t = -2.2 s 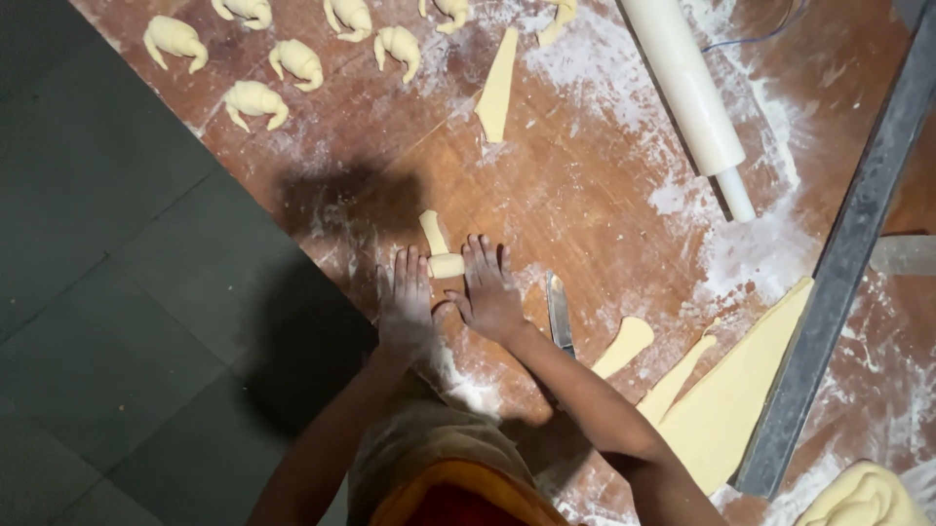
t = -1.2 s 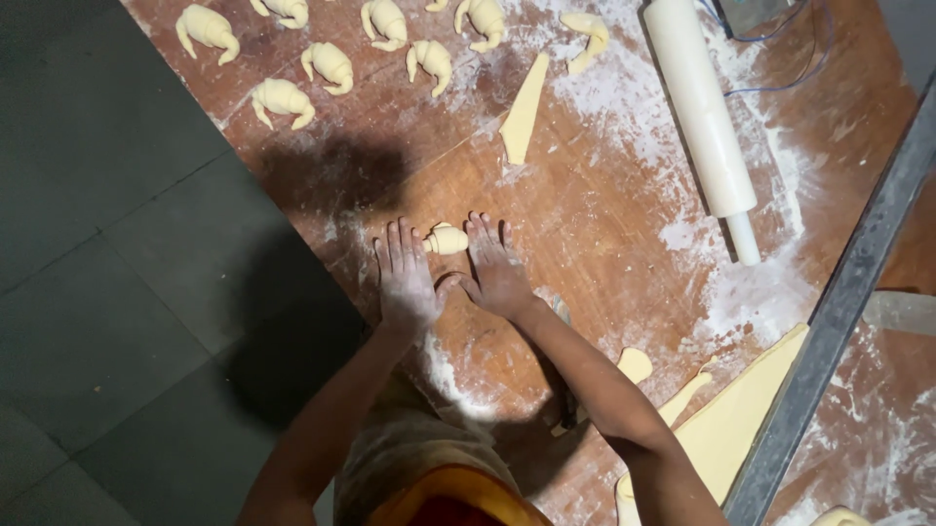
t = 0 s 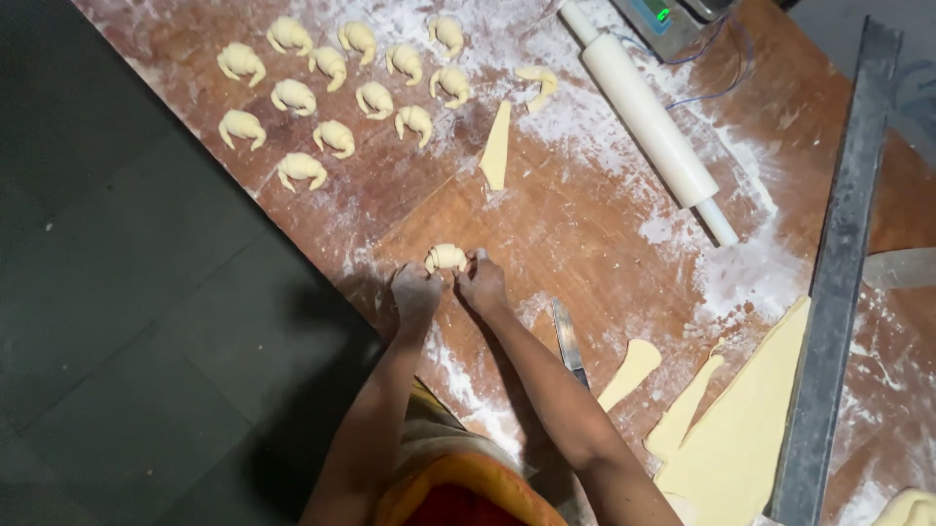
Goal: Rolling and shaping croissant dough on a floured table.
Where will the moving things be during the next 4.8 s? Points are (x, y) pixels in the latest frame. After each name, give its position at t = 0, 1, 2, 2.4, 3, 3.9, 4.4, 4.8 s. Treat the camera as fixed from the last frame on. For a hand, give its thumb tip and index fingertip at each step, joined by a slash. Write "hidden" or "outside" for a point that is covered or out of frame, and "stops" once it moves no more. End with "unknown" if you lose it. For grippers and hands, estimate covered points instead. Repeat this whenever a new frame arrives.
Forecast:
rolled croissant dough: (446, 257) (376, 183) (368, 177) stops
croissant dough triangle: (630, 371) (630, 371) (630, 371) (597, 403) (663, 474) (487, 361) (499, 359) (500, 347)
black-handled knife: (570, 352) (570, 352) (570, 352) (570, 352) (570, 352) (570, 352) (579, 394) (566, 461)
left hand: (437, 272)/(428, 273) (382, 199)/(378, 169) (340, 253)/(344, 224) (478, 382)/(494, 363) (638, 508)/(692, 453) (445, 273)/(447, 270) (510, 415)/(511, 397) (506, 398)/(507, 385)
right hand: (454, 268)/(468, 256) (383, 202)/(395, 199) (573, 384)/(575, 396) (598, 376)/(617, 361) (651, 487)/(665, 467) (525, 433)/(537, 427) (571, 409)/(584, 400) (549, 483)/(554, 428)

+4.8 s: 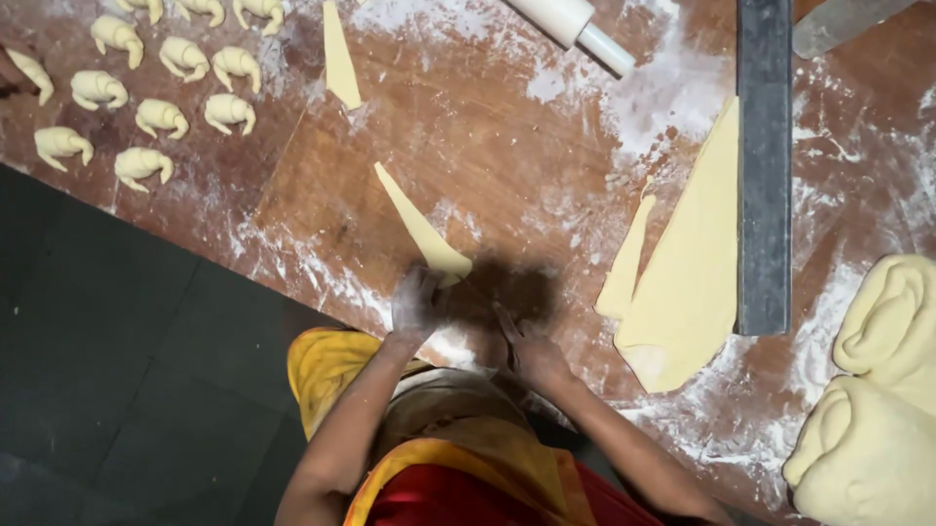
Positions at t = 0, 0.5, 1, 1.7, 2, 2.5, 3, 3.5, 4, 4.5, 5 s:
black-handled knife: (507, 326) (517, 337) (428, 113) (375, 106) (404, 120) (537, 194) (545, 206) stops
left hand: (447, 285)/(442, 273) (434, 255)/(424, 232) (366, 103)/(348, 91) (352, 112)/(343, 100) (338, 151)/(335, 147) (448, 266)/(449, 258) (445, 283)/(453, 259) (440, 284)/(447, 267) (446, 289)/(449, 256) (454, 307)/(445, 276) (464, 288)/(422, 257)
right hand: (515, 353)/(502, 301) (531, 358)/(524, 364) (463, 125)/(439, 96) (395, 109)/(395, 107) (436, 127)/(416, 114) (546, 233)/(543, 200) (470, 274)/(456, 258) (466, 264)/(460, 258) (469, 268)/(451, 252) (470, 287)/(462, 257) (465, 286)/(457, 240)

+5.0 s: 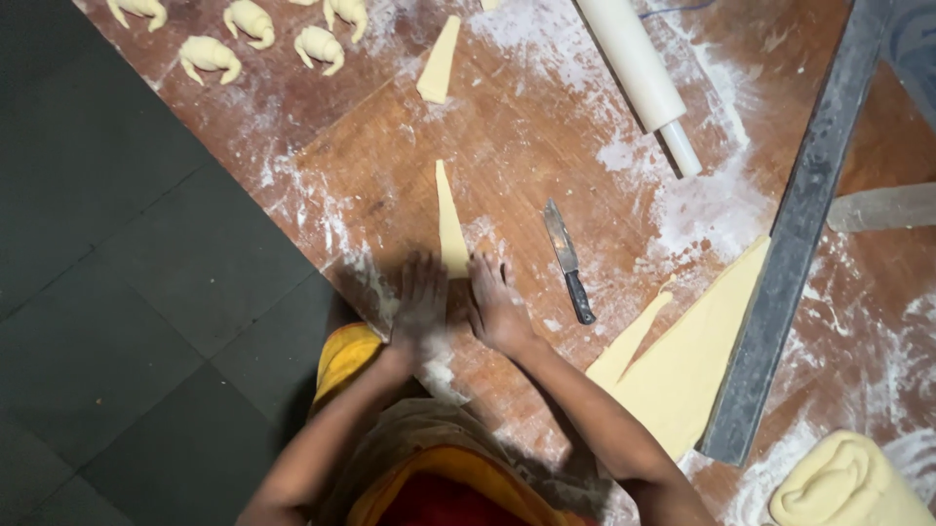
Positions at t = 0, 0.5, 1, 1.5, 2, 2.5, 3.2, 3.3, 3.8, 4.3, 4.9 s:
croissant dough triangle: (452, 238) (456, 245) (450, 239) (449, 232) (451, 220) (445, 217) (438, 301) (439, 296) (431, 304) (432, 294) (437, 284)
left hand: (469, 311)/(440, 267) (439, 292)/(450, 270) (459, 308)/(439, 264) (452, 296)/(430, 248) (459, 259)/(431, 217) (460, 264)/(463, 246) (440, 336)/(429, 300) (431, 349)/(424, 312) (442, 364)/(410, 310) (441, 354)/(419, 307) (438, 329)/(412, 279)
right hand: (467, 309)/(477, 262) (476, 286)/(473, 271) (447, 306)/(470, 259) (451, 286)/(472, 237) (457, 263)/(477, 215) (450, 203)/(459, 179) (457, 273)/(467, 236) (456, 323)/(465, 288) (432, 360)/(460, 310) (440, 346)/(459, 299) (442, 329)/(461, 280)

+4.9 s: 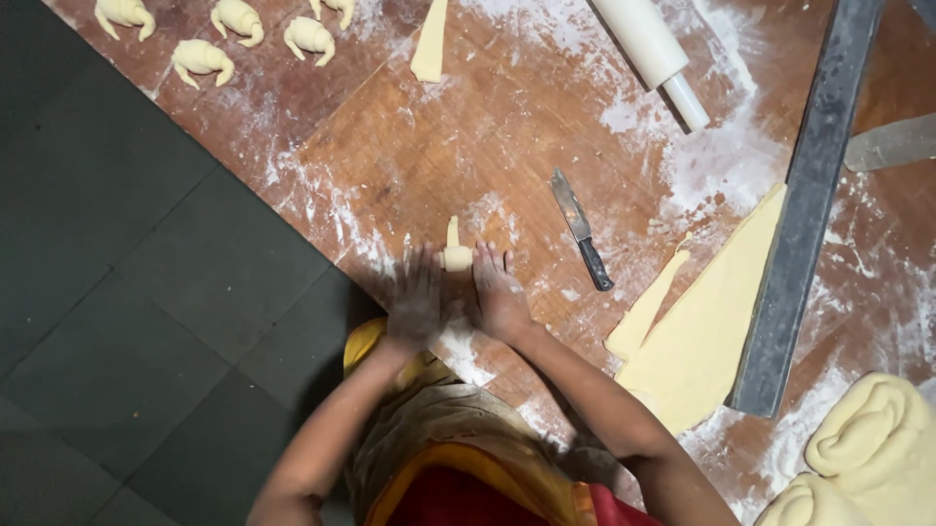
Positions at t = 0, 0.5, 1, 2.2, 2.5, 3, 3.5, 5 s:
croissant dough triangle: (456, 256) (458, 235) (466, 238) (441, 249) (312, 170) (176, 66) (162, 82) (162, 82)
croissant dough triangle: (643, 311) (643, 311) (643, 311) (643, 311) (643, 311) (643, 311) (643, 311) (474, 334)
left hand: (462, 301)/(431, 254) (465, 285)/(434, 239) (441, 258)/(433, 236) (449, 250)/(442, 217) (349, 181)/(344, 159) (225, 114)/(206, 60) (206, 137)/(206, 126) (361, 340)/(368, 351)
right hand: (465, 301)/(480, 251) (464, 288)/(478, 234) (480, 262)/(487, 232) (452, 246)/(467, 240) (359, 187)/(378, 183) (270, 120)/(288, 108) (323, 176)/(340, 171) (469, 365)/(479, 347)

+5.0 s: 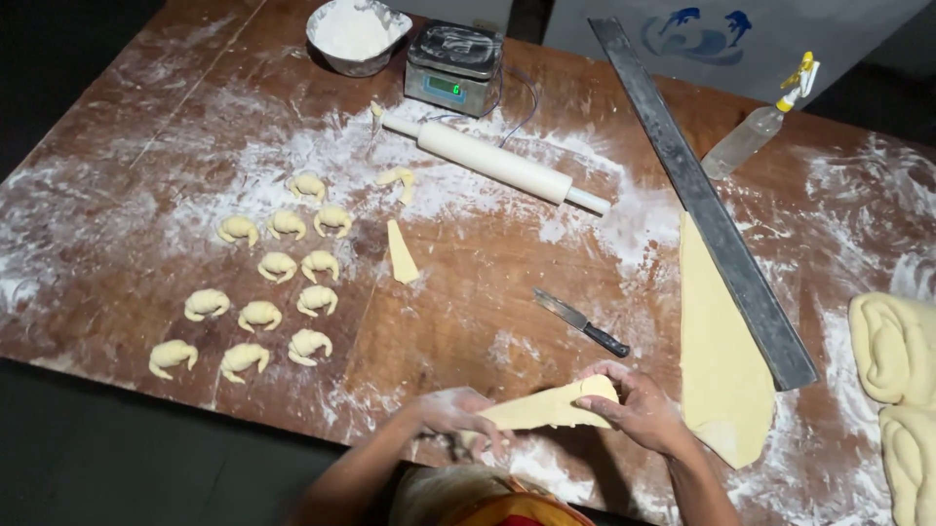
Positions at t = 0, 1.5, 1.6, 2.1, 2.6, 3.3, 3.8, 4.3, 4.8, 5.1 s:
croissant dough triangle: (556, 406) (418, 373) (428, 376) (429, 376) (441, 375) (439, 375) (436, 367) (453, 387) (443, 384) (445, 380)
black-handled knife: (581, 323) (526, 434) (533, 434) (575, 397) (569, 371) stops
left hand: (495, 436)/(500, 447) (458, 407)/(454, 394) (465, 416)/(465, 402) (478, 412)/(459, 399) (462, 426)/(454, 417) (499, 427)/(453, 407) (492, 408)/(447, 389) (465, 434)/(456, 415) (483, 414)/(432, 397) (486, 424)/(434, 397)
right hand: (582, 405)/(580, 389) (537, 448)/(536, 444) (542, 449)/(539, 441) (590, 418)/(590, 404) (489, 391)/(483, 385) (494, 422)/(473, 382) (481, 408)/(464, 369) (491, 397)/(482, 388) (475, 415)/(467, 369) (474, 414)/(462, 369)

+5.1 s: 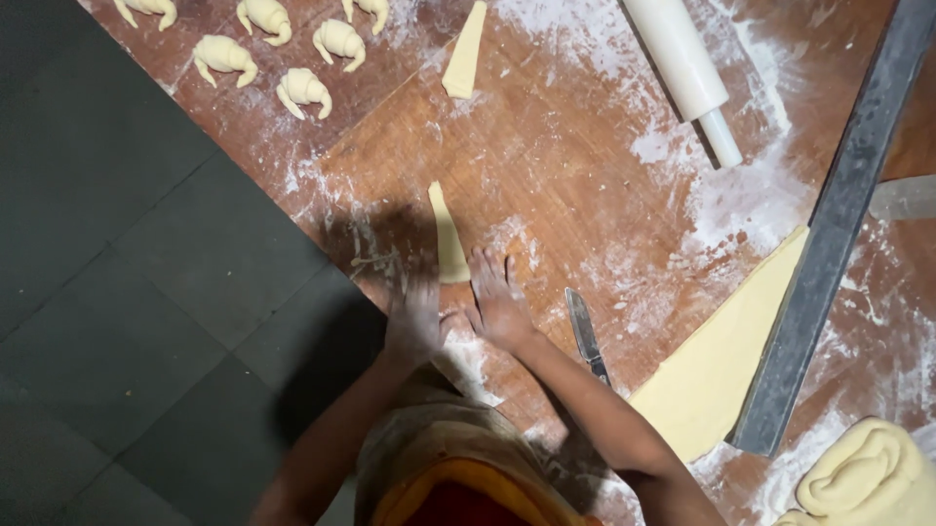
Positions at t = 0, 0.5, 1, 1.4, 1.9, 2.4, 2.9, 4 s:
left hand: (464, 322)/(431, 266) (456, 329)/(441, 288) (462, 330)/(451, 304) (462, 345)/(438, 295) (459, 310)/(430, 256) (454, 283)/(419, 230) (454, 272)/(453, 250) (445, 305)/(412, 255)
right hand: (459, 305)/(474, 257) (466, 290)/(473, 252) (451, 329)/(461, 283) (444, 341)/(461, 286) (446, 305)/(467, 252) (444, 279)/(469, 224) (429, 201)/(428, 186) (449, 305)/(469, 255)

